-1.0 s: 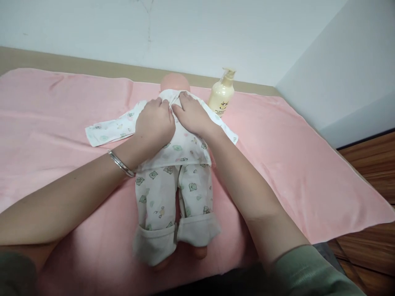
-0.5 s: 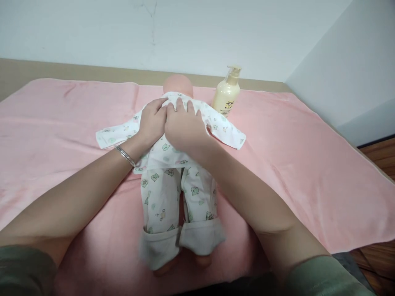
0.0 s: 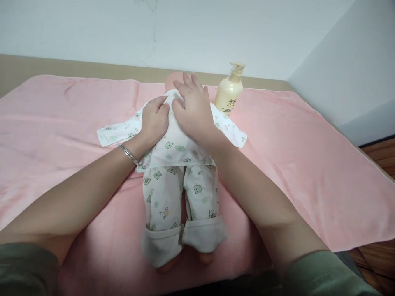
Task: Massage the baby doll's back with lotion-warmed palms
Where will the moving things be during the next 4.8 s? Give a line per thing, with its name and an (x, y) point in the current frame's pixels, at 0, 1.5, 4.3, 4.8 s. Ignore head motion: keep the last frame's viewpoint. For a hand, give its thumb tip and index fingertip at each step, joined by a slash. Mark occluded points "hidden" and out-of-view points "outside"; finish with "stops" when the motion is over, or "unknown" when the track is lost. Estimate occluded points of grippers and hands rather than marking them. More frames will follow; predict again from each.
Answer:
right hand: (178, 101)/(171, 87) (141, 150)/(112, 134) unknown

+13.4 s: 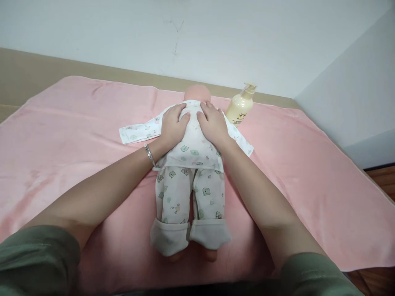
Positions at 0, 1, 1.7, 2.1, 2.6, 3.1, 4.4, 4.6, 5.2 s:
left hand: (187, 113)/(190, 105) (180, 115)/(188, 107) (180, 114)/(188, 107) (179, 113)/(187, 107) (192, 117)/(194, 107) (195, 120)/(198, 114) (193, 114)/(198, 115) (190, 112)/(195, 114) (194, 118)/(195, 115)
right hand: (198, 111)/(198, 103) (185, 128)/(182, 112) (190, 120)/(187, 105) (185, 128)/(183, 111) (198, 113)/(207, 107) (197, 111)/(201, 105) (201, 117)/(201, 121) (202, 121)/(198, 126) (201, 108)/(203, 108)

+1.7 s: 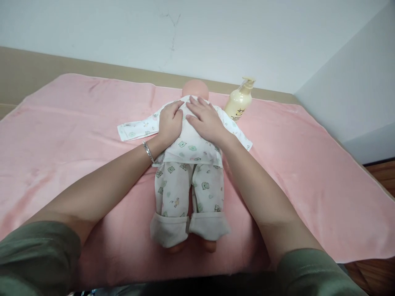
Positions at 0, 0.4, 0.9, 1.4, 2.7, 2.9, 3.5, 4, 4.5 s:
left hand: (178, 111)/(186, 103) (177, 109)/(185, 104) (190, 114)/(192, 103) (193, 116)/(196, 111) (191, 110)/(196, 112) (188, 108)/(193, 110) (192, 114)/(193, 112) (188, 107)/(189, 116) (189, 107)/(188, 118)
right hand: (188, 116)/(185, 102) (184, 124)/(181, 107) (196, 109)/(205, 103) (195, 107)/(199, 101) (199, 114)/(199, 117) (199, 117)/(196, 122) (198, 104)/(201, 104) (198, 111)/(198, 118) (197, 113)/(199, 121)

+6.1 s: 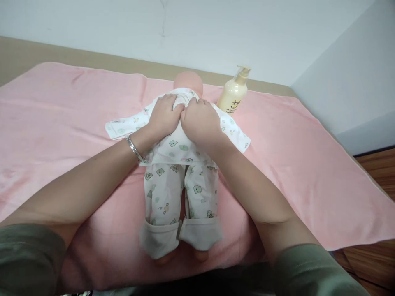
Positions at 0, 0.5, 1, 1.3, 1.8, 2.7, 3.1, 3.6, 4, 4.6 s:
left hand: (179, 103)/(182, 102) (179, 103)/(183, 104) (182, 106)/(185, 102) (178, 102)/(183, 107) (179, 101)/(178, 112) (184, 110)/(186, 107) (178, 100)/(183, 106) (179, 100)/(181, 96) (180, 106)/(185, 104) (181, 107)/(183, 109)
right hand: (186, 109)/(183, 105) (186, 103)/(190, 93) (188, 104)/(191, 96) (186, 105)/(190, 102) (186, 106)/(191, 104) (189, 99)/(195, 93) (184, 106)/(192, 95) (188, 104)/(190, 92) (189, 104)/(190, 94) (189, 102)/(193, 92)

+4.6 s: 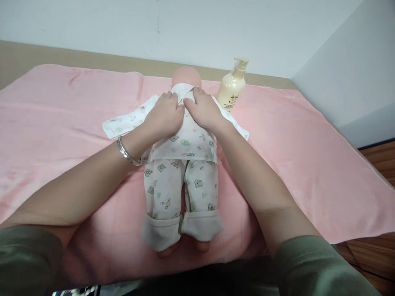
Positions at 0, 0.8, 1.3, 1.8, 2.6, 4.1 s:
left hand: (179, 104)/(181, 106) (181, 108)/(185, 97) (184, 111)/(186, 93) (176, 103)/(175, 92) (174, 98)/(181, 96) (168, 101)/(178, 95)
right hand: (186, 98)/(191, 88) (188, 97)/(191, 96) (188, 95)/(192, 91) (185, 101)/(184, 87) (192, 83)/(194, 77) (183, 104)/(178, 93)

